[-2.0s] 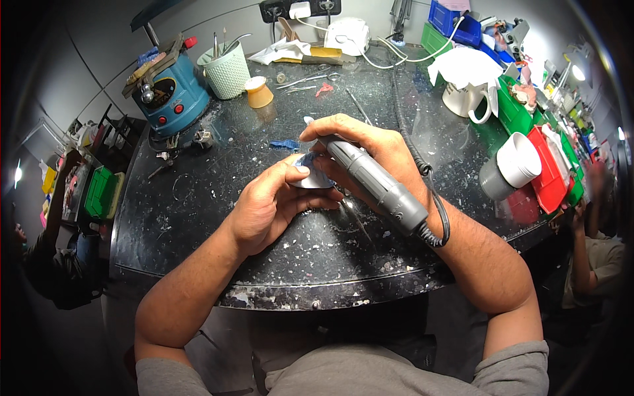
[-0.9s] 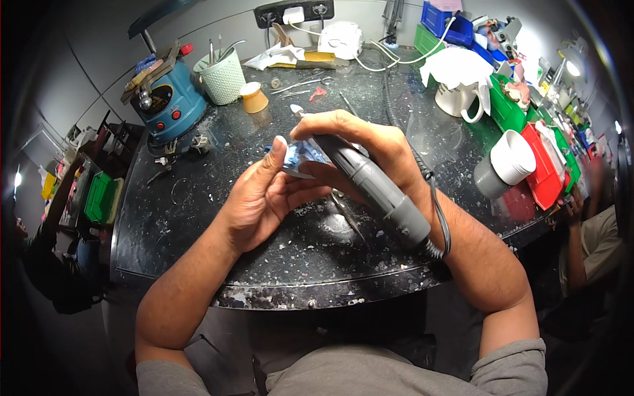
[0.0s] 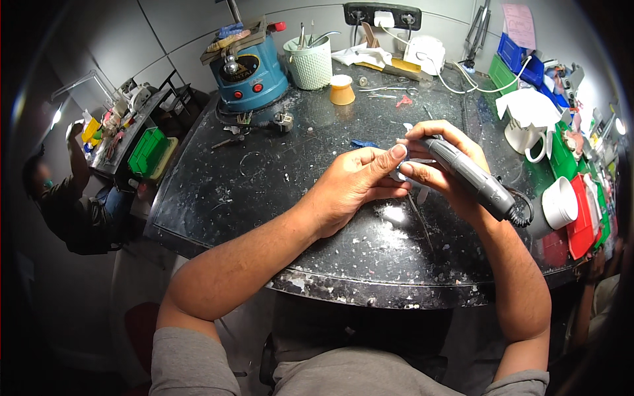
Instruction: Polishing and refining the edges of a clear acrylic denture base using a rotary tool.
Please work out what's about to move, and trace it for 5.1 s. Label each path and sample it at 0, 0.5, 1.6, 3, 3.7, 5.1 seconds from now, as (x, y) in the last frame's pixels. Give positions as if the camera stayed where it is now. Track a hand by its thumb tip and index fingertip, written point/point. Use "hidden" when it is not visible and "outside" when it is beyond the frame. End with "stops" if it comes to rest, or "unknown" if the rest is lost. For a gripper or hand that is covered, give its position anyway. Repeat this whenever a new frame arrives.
gray rotary handpiece: (470, 176) (462, 187) (464, 195) (459, 194) (468, 172) (468, 195)
blue and white dental model: (400, 166) (399, 164) (401, 154) (401, 175) (390, 160) (402, 152)
clear acrylic denture base: hidden hidden (403, 150) (389, 164) (393, 151) (404, 150)
left hand: (394, 146)/(405, 162) (388, 139)/(402, 160) (386, 138)/(399, 151) (392, 170)/(413, 166) (379, 143)/(403, 142) (392, 147)/(402, 145)
right hand: (406, 167)/(412, 136) (401, 169)/(411, 134) (405, 172)/(414, 129) (409, 166)/(410, 133) (405, 156)/(410, 133) (411, 169)/(419, 125)

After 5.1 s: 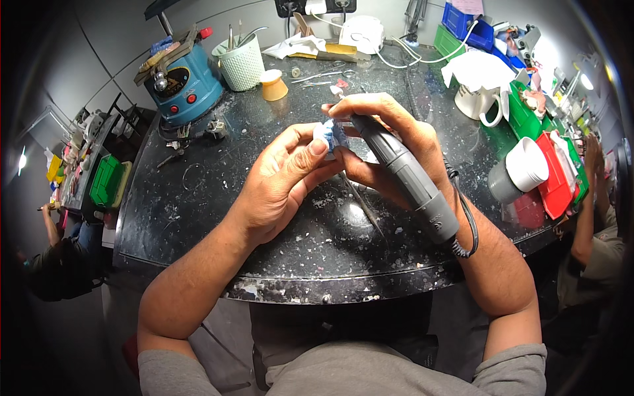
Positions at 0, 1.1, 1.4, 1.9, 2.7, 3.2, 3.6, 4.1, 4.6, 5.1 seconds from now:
gray rotary handpiece: (404, 175) (453, 154) (383, 163) (421, 107) (420, 110) stops
blue and white dental model: (330, 139) (324, 135) (308, 129) (300, 141) (299, 135) (324, 146) (327, 152) (327, 155) (330, 156) (334, 139)
clear acrylic denture base: (335, 136) (380, 103) (392, 129) (400, 150) (383, 111) (346, 122) (340, 140) (326, 145) (326, 146) (332, 126)
left hand: (315, 136)/(333, 131) (304, 132)/(327, 133) (284, 123)/(313, 122) (274, 118)/(318, 126) (271, 114)/(316, 119) (290, 119)/(341, 130) (298, 121)/(349, 135) (301, 128)/(346, 136) (317, 150)/(342, 141) (304, 133)/(332, 132)
right hand: (343, 155)/(341, 107) (382, 111)/(393, 71) (348, 129)/(350, 103) (413, 118)/(432, 128) (380, 124)/(381, 111) (356, 120)/(364, 106) (347, 139)/(345, 123) (341, 142)/(347, 133) (334, 146)/(346, 143) (346, 118)/(333, 159)

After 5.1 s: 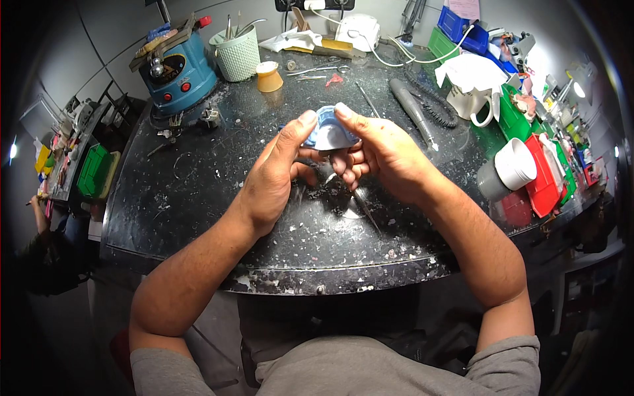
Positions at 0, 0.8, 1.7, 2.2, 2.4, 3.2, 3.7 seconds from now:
blue and white dental model: (329, 130) (329, 134) (332, 128) (328, 126) (329, 126) (330, 129) (196, 36)
clear acrylic denture base: (327, 118) (333, 125) (334, 120) (331, 118) (331, 118) (329, 117) (198, 29)
left hand: (301, 122)/(327, 123) (311, 122)/(317, 152) (304, 112)/(318, 146) (301, 113)/(317, 149) (302, 114)/(315, 144) (307, 123)/(324, 146) (196, 36)/(188, 28)
right hand: (342, 109)/(327, 150) (344, 105)/(337, 154) (348, 104)/(349, 152) (348, 105)/(348, 145) (347, 108)/(348, 147) (347, 109)/(343, 138) (352, 115)/(355, 120)

